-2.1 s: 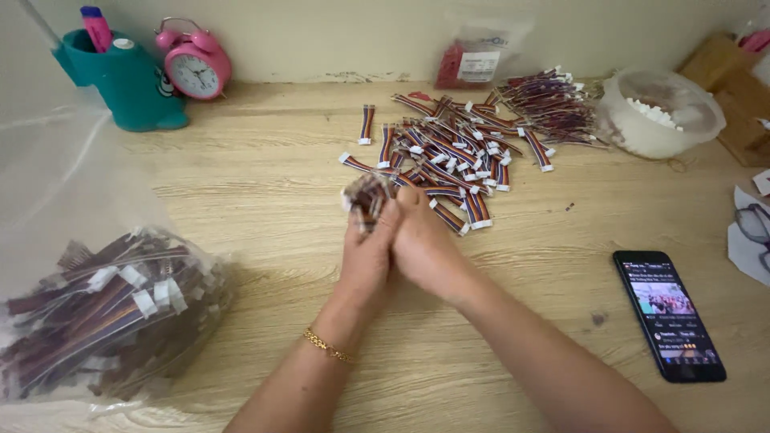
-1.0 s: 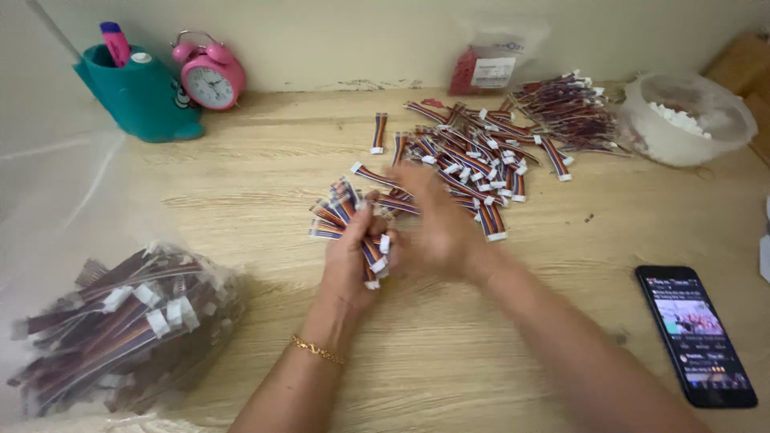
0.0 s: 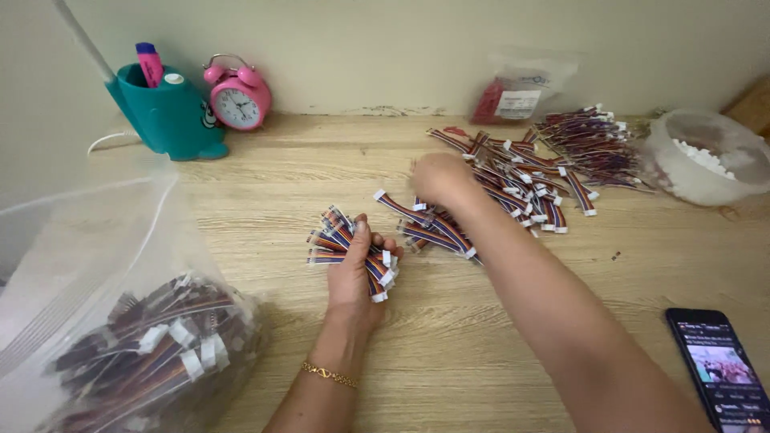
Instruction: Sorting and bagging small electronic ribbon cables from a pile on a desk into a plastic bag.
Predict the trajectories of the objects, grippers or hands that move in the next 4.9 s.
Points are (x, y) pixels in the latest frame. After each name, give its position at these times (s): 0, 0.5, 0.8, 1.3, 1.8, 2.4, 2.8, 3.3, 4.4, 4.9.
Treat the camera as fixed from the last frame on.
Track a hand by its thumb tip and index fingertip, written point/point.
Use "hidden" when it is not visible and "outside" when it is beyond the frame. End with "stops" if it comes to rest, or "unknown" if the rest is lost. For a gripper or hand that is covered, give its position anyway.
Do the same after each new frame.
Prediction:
bundle of ribbon cables: (355, 250) (356, 251) (357, 249) (355, 246) (358, 244) (388, 255) (352, 257) (354, 258) (380, 267) (379, 264)
left hand: (364, 223)/(368, 218) (366, 223)/(370, 221) (367, 222)/(369, 218) (368, 217)/(376, 227) (371, 216)/(380, 231) (423, 237)/(410, 239) (365, 229)/(364, 227) (366, 233)/(361, 222) (395, 239)/(403, 248) (396, 237)/(402, 245)
right hand: (415, 180)/(424, 181) (420, 194)/(442, 187) (413, 188)/(429, 187) (415, 238)/(446, 224) (413, 266)/(451, 262) (413, 258)/(422, 251) (412, 223)/(412, 204) (397, 212)/(403, 208) (495, 272)/(501, 249) (522, 269)/(522, 262)

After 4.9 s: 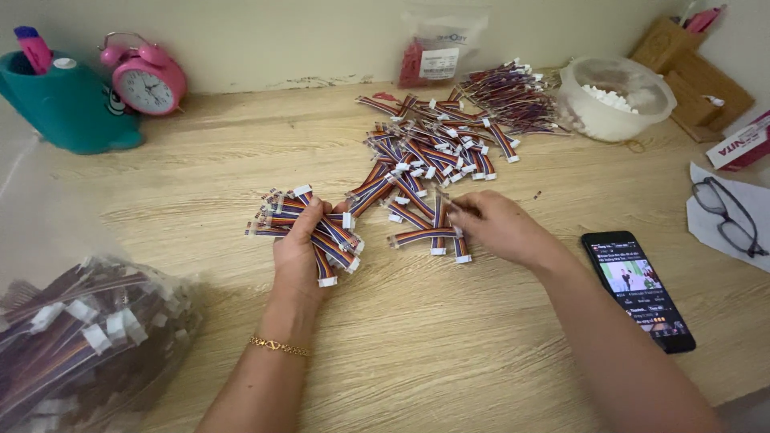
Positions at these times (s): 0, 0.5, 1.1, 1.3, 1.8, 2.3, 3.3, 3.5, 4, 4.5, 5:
bundle of ribbon cables: (308, 230) (309, 231) (322, 231) (350, 230) (343, 229) (328, 230) (323, 232) (325, 231) (362, 253) (368, 265) (321, 234)
left hand: (321, 201)/(330, 209) (321, 200)/(332, 207) (348, 209)/(352, 217) (382, 210)/(379, 213) (355, 200)/(352, 206) (349, 206)/(350, 208) (338, 205)/(348, 213) (346, 206)/(357, 213) (375, 220)/(385, 220) (370, 231)/(386, 213) (330, 206)/(343, 202)
right hand: (448, 215)/(450, 211) (443, 206)/(438, 211) (406, 217)/(409, 231) (384, 207)/(378, 204) (390, 232)/(370, 199) (414, 243)/(410, 203) (436, 228)/(469, 231) (432, 238)/(462, 233) (437, 215)/(420, 218) (378, 259)/(337, 258) (437, 175)/(415, 160)

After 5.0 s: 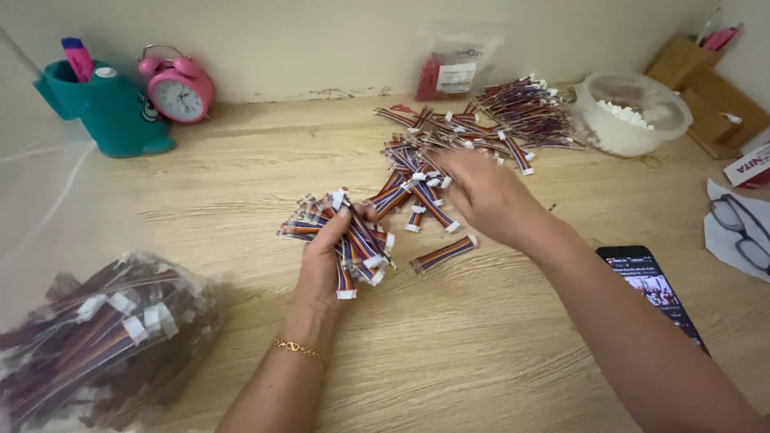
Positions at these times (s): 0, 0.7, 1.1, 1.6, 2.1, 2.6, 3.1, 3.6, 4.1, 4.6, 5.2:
bundle of ribbon cables: (340, 237) (332, 236) (340, 236) (348, 239) (359, 241) (347, 240) (335, 238) (338, 238) (343, 242) (357, 246) (371, 250)
left hand: (350, 210)/(362, 206) (338, 209)/(351, 205) (349, 210)/(363, 210) (364, 216)/(367, 213) (361, 221)/(375, 212) (353, 216)/(368, 208) (343, 210)/(351, 208) (346, 213)/(355, 211) (359, 219)/(366, 214) (374, 222)/(378, 220) (382, 216)/(387, 213)
right hand: (454, 183)/(433, 167) (455, 197)/(442, 184) (430, 215)/(429, 189) (429, 220)/(434, 191) (377, 237)/(369, 232) (370, 234)/(357, 231) (449, 180)/(451, 163) (444, 197)/(455, 178) (443, 179)/(448, 168) (419, 195)/(417, 183) (402, 231)/(393, 227)

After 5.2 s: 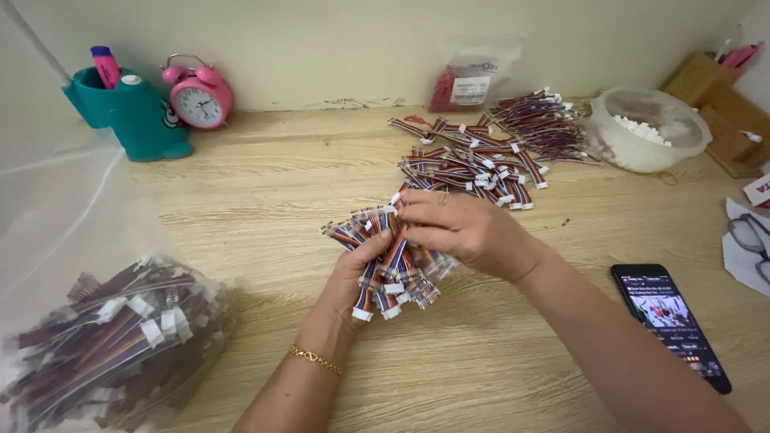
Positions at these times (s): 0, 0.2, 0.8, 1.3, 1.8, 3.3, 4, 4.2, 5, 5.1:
bundle of ribbon cables: (385, 257) (384, 252) (377, 237) (354, 247) (351, 252) outside outside outside (34, 350) hidden
large clear zip bag of cables: (111, 315) (111, 315) (111, 315) (111, 315) (111, 315) (154, 322) (153, 318) (150, 324) (132, 313) (126, 310)
left hand: (396, 224)/(401, 221) (397, 226)/(404, 215) (419, 225)/(400, 211) (368, 248)/(384, 224) (294, 233)/(372, 206) outside outside outside outside outside
right hand: (416, 239)/(408, 235) (405, 243)/(396, 237) (357, 249)/(405, 188) (324, 295)/(336, 198) (355, 292)/(359, 193) outside outside outside outside outside

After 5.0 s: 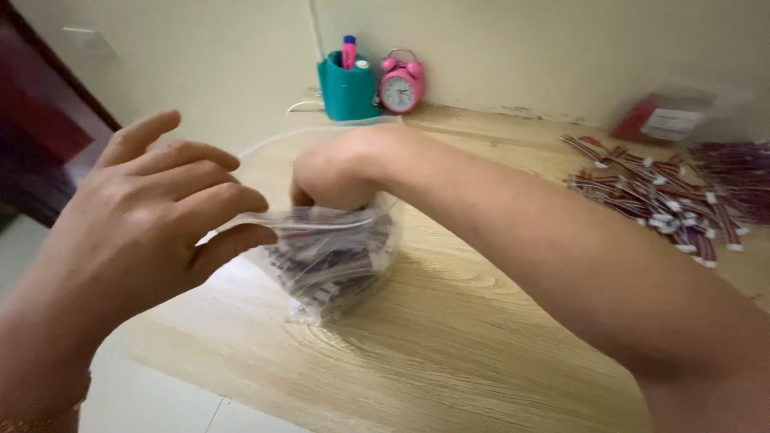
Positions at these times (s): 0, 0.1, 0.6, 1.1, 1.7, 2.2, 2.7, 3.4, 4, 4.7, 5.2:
bundle of ribbon cables: hidden hidden hidden (573, 223) (581, 235) (571, 233) (611, 273) (570, 247) (591, 274) (610, 253) (606, 255)
left hand: (274, 230)/(253, 212) (277, 227)/(258, 210) (435, 295)/(451, 262) (553, 235)/(553, 225) (583, 243)/(585, 241) (589, 222)/(585, 229) (643, 279)/(630, 280) (594, 252)/(597, 266) (613, 281)/(610, 300) (611, 252)/(608, 257) (614, 266)/(618, 261)
right hand: (298, 199)/(275, 178) (290, 191)/(268, 168) (601, 190)/(600, 175) (605, 251)/(628, 225) (633, 240)/(634, 225) (613, 267)/(613, 222) (642, 232)/(622, 223) (687, 228)/(687, 219) (636, 235)/(636, 222) (610, 242)/(616, 226) (666, 226)/(635, 212)

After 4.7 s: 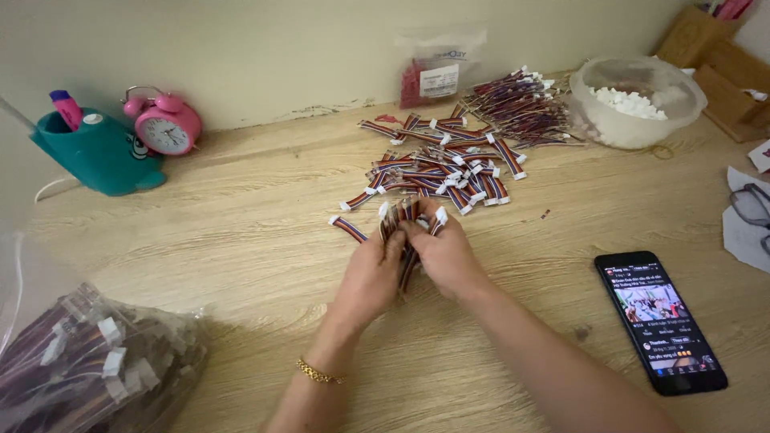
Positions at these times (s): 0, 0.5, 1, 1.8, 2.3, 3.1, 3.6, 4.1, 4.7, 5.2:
bundle of ribbon cables: (405, 235) (405, 236) (399, 234) (371, 242) (390, 250) (387, 266) (293, 228) (299, 239) stops
striped ribbon cable with white connector: (425, 252) (425, 252) (425, 252) (425, 252) (425, 252) (425, 252) (425, 252) (401, 259) (407, 260) hidden
left hand: (402, 235)/(408, 237) (415, 244)/(419, 237) (416, 240)/(426, 241) (389, 224)/(403, 226) (420, 247)/(418, 259) (420, 253)/(421, 247) (312, 209)/(317, 200) (304, 215)/(309, 209) stops
right hand: (402, 224)/(401, 206) (436, 191)/(414, 185) (396, 215)/(420, 184) (388, 333)/(391, 182) (418, 296)/(390, 185) (374, 245)/(353, 206) (346, 199)/(335, 170) (429, 249)/(410, 236) (422, 249)/(422, 245) (387, 250)/(374, 242)

